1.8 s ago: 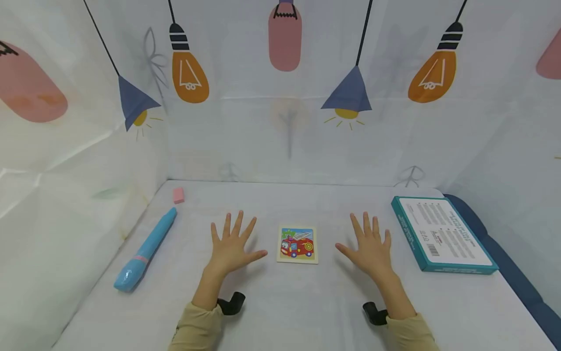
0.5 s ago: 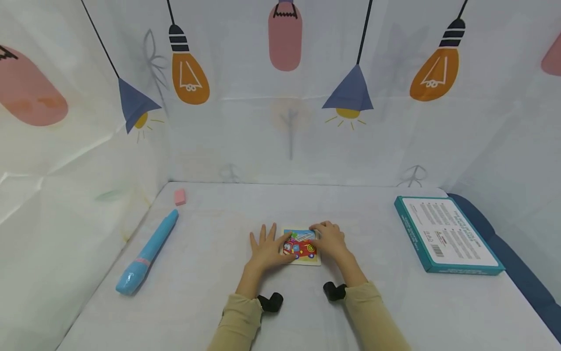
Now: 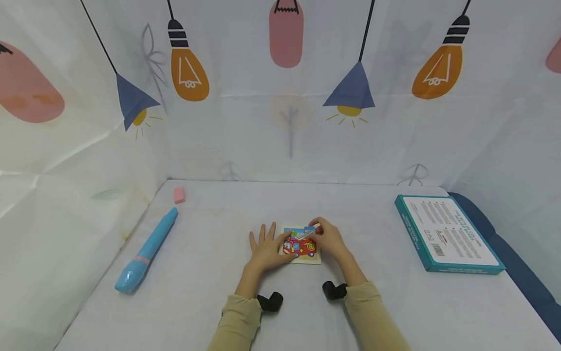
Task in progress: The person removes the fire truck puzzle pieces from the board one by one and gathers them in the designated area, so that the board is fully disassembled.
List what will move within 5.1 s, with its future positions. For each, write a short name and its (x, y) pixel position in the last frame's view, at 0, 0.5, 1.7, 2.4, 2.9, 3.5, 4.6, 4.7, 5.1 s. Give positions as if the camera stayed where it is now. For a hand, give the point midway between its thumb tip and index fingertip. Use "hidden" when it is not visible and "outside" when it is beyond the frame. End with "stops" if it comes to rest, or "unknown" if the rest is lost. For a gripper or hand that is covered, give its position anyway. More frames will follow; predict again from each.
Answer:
blue sky puzzle piece with ladder: (309, 231) (339, 226) (380, 230) (390, 233) stops
right hand: (312, 233) (345, 228) (389, 233) (399, 238) (396, 233) (361, 226) (318, 229) (316, 229) (307, 237)

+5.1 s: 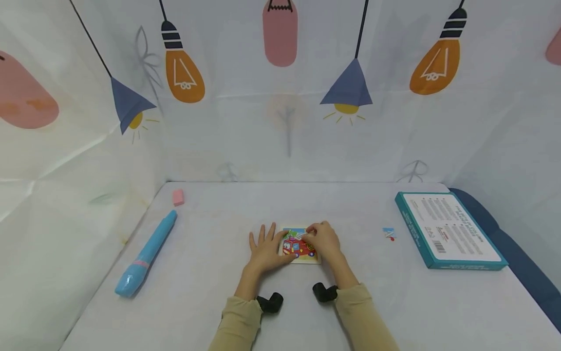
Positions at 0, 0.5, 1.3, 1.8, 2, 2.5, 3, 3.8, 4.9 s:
blue puzzle piece with green tab: (298, 233) (297, 231) (305, 225) (323, 222) (328, 222) (349, 223) (365, 229) (376, 232) (377, 233)
right hand: (306, 237) (304, 236) (311, 230) (329, 226) (335, 225) (357, 225) (375, 230) (387, 236) (350, 221)

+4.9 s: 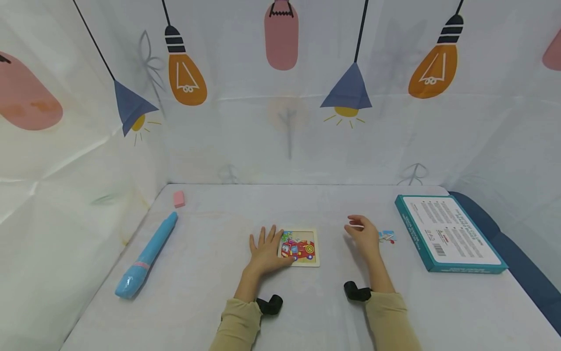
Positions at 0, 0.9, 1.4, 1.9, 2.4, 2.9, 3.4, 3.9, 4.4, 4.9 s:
green tree puzzle piece: (288, 236) (288, 236) (286, 235) (284, 233) (299, 226) (324, 223) (343, 227) (357, 232) (362, 235) (362, 235)
right hand: (350, 223) (302, 234) (290, 243) (288, 239) (302, 226) (328, 224) (349, 227) (366, 232) (373, 235) (360, 229)

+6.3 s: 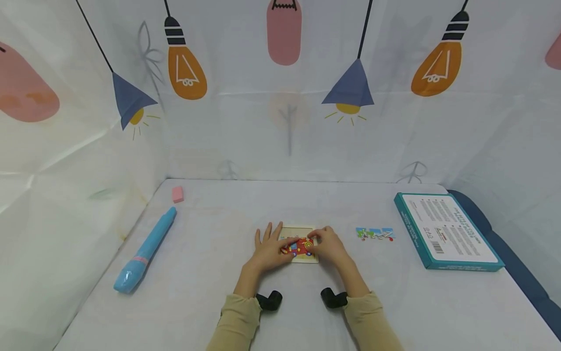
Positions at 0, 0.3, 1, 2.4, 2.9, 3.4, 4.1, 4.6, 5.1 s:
red and yellow puzzle piece: (309, 244) (308, 243) (312, 235) (380, 241) (391, 246) stops
right hand: (309, 247) (310, 246) (316, 239) (390, 243) (403, 250) (390, 239) (334, 233) (301, 241) (296, 244)

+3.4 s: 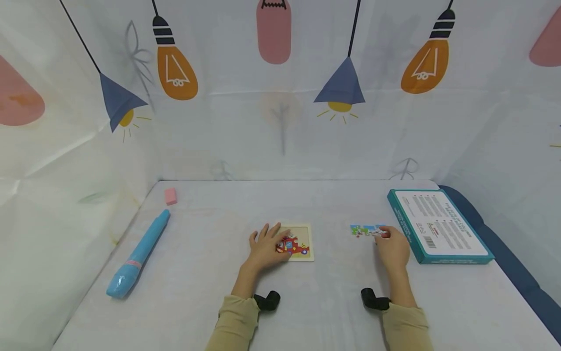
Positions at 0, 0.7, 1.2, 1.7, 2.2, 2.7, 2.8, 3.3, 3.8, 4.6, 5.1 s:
red truck puzzle piece with blue window: (293, 243) (293, 243) (293, 243) (291, 243) (291, 241) (296, 236) (301, 233) (326, 230) (358, 238) (375, 243) (375, 244)
right hand: (384, 235) (328, 231) (296, 240) (290, 243) (291, 241) (296, 234) (300, 232) (328, 228) (361, 237) (381, 246) (369, 234)

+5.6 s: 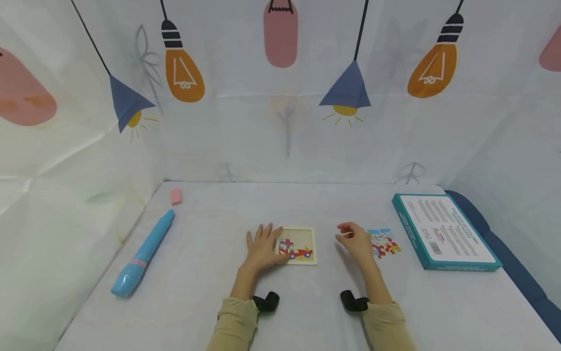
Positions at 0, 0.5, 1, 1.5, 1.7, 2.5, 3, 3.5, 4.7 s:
red and white truck cab puzzle piece: (285, 245) (285, 245) (285, 245) (286, 241) (293, 237) (336, 236) (358, 244) (365, 246) (370, 248)
right hand: (340, 234) (303, 241) (285, 247) (288, 243) (294, 239) (338, 236) (362, 245) (371, 250) (334, 239)

